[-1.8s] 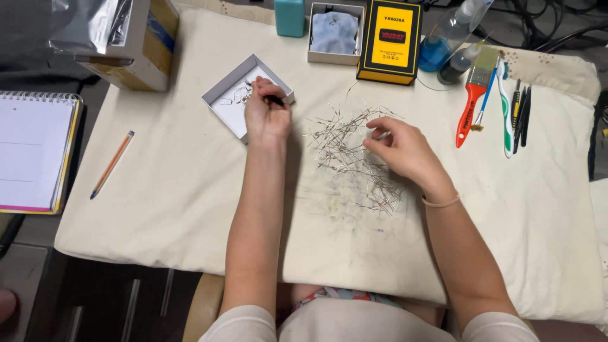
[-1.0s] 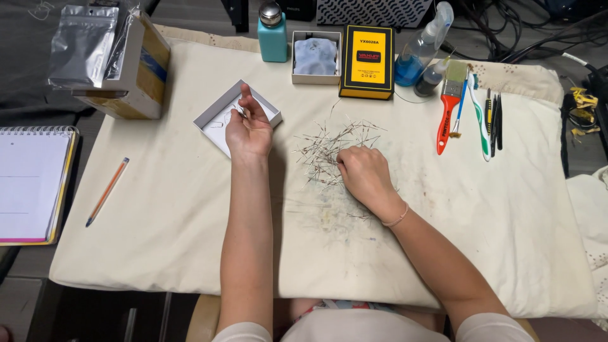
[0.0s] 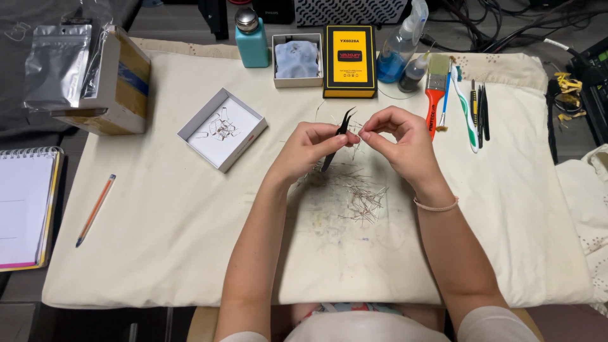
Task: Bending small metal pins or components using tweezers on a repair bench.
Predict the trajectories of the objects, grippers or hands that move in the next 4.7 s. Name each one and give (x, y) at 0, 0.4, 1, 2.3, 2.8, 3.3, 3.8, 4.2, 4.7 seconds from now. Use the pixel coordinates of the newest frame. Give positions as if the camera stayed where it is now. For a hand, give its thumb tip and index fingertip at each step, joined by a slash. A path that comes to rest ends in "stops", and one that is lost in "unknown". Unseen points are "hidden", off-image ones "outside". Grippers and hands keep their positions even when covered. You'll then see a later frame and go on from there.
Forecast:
black curved-tip tweezers: (337, 139) (338, 134) (357, 135) (369, 145) (369, 146) (375, 146) hidden hidden hidden
thin metal wire pin: (358, 141) (359, 140) (396, 100) (373, 117) (374, 118) (390, 127) (407, 146) (403, 148) (402, 150)
left hand: (349, 138)/(356, 139) (351, 136)/(357, 132) (367, 139)/(366, 122) (377, 145)/(381, 135) (376, 144)/(381, 135) (379, 149)/(385, 143) (392, 162)/(398, 159) stops
right hand: (362, 135)/(365, 127) (370, 133)/(363, 131) (410, 109)/(410, 105) (394, 119)/(392, 118) (389, 121)/(388, 118) (406, 124)/(395, 116) (428, 136)/(389, 148) (414, 150)/(392, 148) (408, 156)/(391, 149)

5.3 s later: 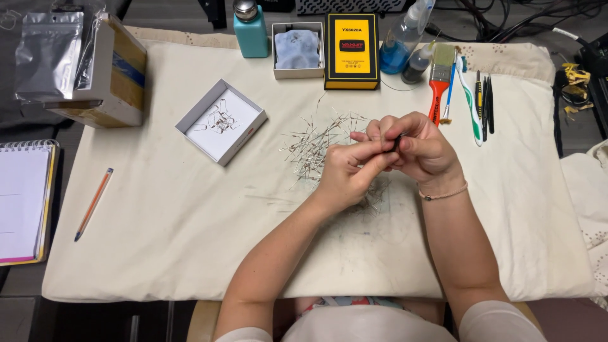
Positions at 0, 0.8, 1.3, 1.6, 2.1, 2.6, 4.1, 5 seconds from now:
black curved-tip tweezers: (392, 148) (394, 154) (389, 153) (391, 152) (389, 148) (388, 147) (344, 119) (220, 102)
thin metal wire pin: (400, 139) (405, 143) (399, 140) (399, 138) (399, 135) (397, 134) (353, 99) (198, 99)
left hand: (392, 155)/(395, 143) (402, 164)/(404, 154) (391, 160)/(395, 153) (391, 159)/(395, 154) (387, 156)/(391, 151) (391, 155)/(394, 152) (351, 125)/(354, 116) (202, 95)/(207, 90)
right hand: (401, 146)/(390, 134) (411, 152)/(388, 142) (406, 151)/(383, 146) (405, 150)/(385, 151) (400, 152)/(386, 154) (400, 152)/(380, 152) (374, 130)/(362, 105) (335, 172)/(340, 141)

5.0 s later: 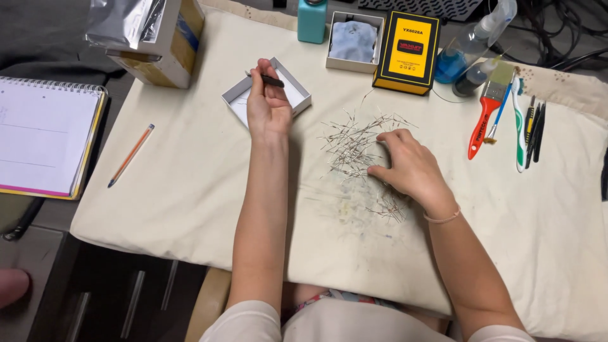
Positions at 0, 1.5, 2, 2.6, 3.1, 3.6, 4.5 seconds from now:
black curved-tip tweezers: (269, 80) (373, 105) (381, 110) (396, 126) (416, 143) (416, 146) (427, 157)
thin metal wire pin: hidden hidden (384, 148) (456, 103) (438, 117) (438, 119) (445, 136)
left hand: (254, 70)/(258, 66) (381, 97)/(380, 91) (393, 108)/(392, 101) (408, 134)/(411, 118) (429, 147)/(431, 132) (426, 144)/(430, 137) (434, 156)/(437, 152)
right hand: (370, 169)/(379, 140) (372, 160)/(371, 156) (389, 148)/(388, 145) (469, 108)/(467, 107) (446, 117)/(446, 118) (446, 121)/(441, 121) (453, 141)/(433, 140)

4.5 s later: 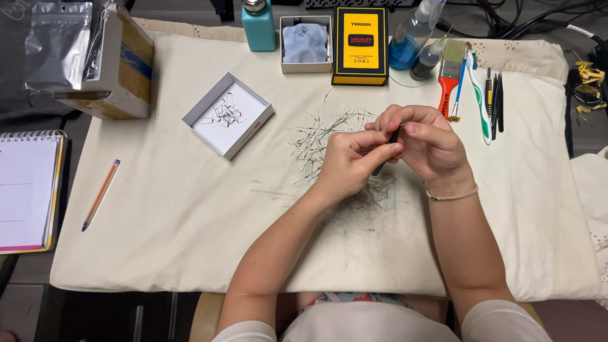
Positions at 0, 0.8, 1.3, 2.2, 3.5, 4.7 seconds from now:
black curved-tip tweezers: (389, 147) (388, 151) (394, 156) (394, 153) (352, 123) (342, 136)
thin metal wire pin: (402, 124) (404, 128) (410, 134) (408, 134) (402, 103) (376, 125)
left hand: (396, 146)/(397, 141) (398, 152)/(400, 144) (403, 158)/(404, 146) (400, 156)/(401, 152) (359, 116)/(358, 127) (370, 128)/(355, 144)
right hand: (410, 128)/(392, 130) (406, 135)/(387, 128) (415, 143)/(397, 109) (408, 145)/(390, 119) (395, 108)/(401, 109) (380, 125)/(381, 128)

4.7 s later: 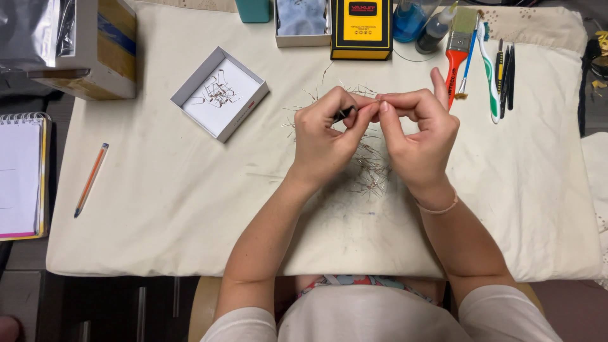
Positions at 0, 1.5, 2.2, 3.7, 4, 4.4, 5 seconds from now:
black curved-tip tweezers: (342, 114) (332, 116) (199, 69) (340, 105) (339, 110) (329, 104) (335, 105)
left hand: (373, 105)/(356, 123) (367, 107)/(340, 131) (215, 70)/(209, 81) (368, 108)/(369, 101) (372, 118)/(371, 105) (362, 102)/(362, 95) (364, 104)/(365, 99)
right hand: (384, 101)/(385, 105) (385, 106)/(376, 113) (354, 124)/(361, 100) (367, 105)/(373, 93) (369, 99)/(380, 83) (369, 105)/(377, 83) (372, 110)/(367, 104)

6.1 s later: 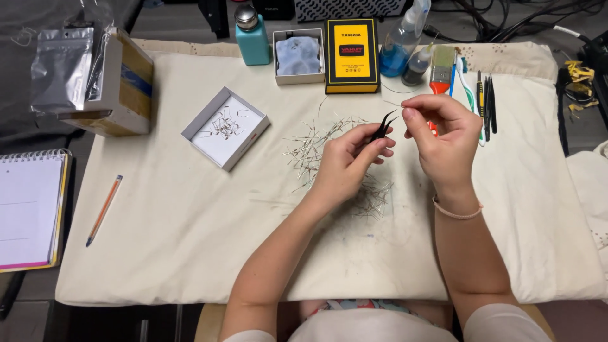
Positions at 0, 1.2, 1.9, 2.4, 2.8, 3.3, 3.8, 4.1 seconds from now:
black curved-tip tweezers: (377, 136) (376, 136) (386, 142) (387, 145) (387, 144) (387, 149) (391, 155) (390, 155)
thin metal wire pin: (393, 104) (383, 118) (398, 127) (397, 131) (396, 129) (399, 131) (404, 138) (399, 138)
left hand: (383, 142)/(390, 129) (378, 140)/(386, 135) (389, 150)/(396, 144) (389, 152)/(396, 146) (390, 151)/(396, 142) (392, 157)/(395, 140) (396, 162)/(402, 151) (396, 162)/(402, 150)
right hand: (406, 107)/(405, 104) (386, 119)/(389, 115) (409, 126)/(386, 125) (400, 137)/(385, 132) (396, 138)/(385, 129) (396, 146)/(388, 131) (404, 150)/(393, 134) (403, 152)/(392, 103)

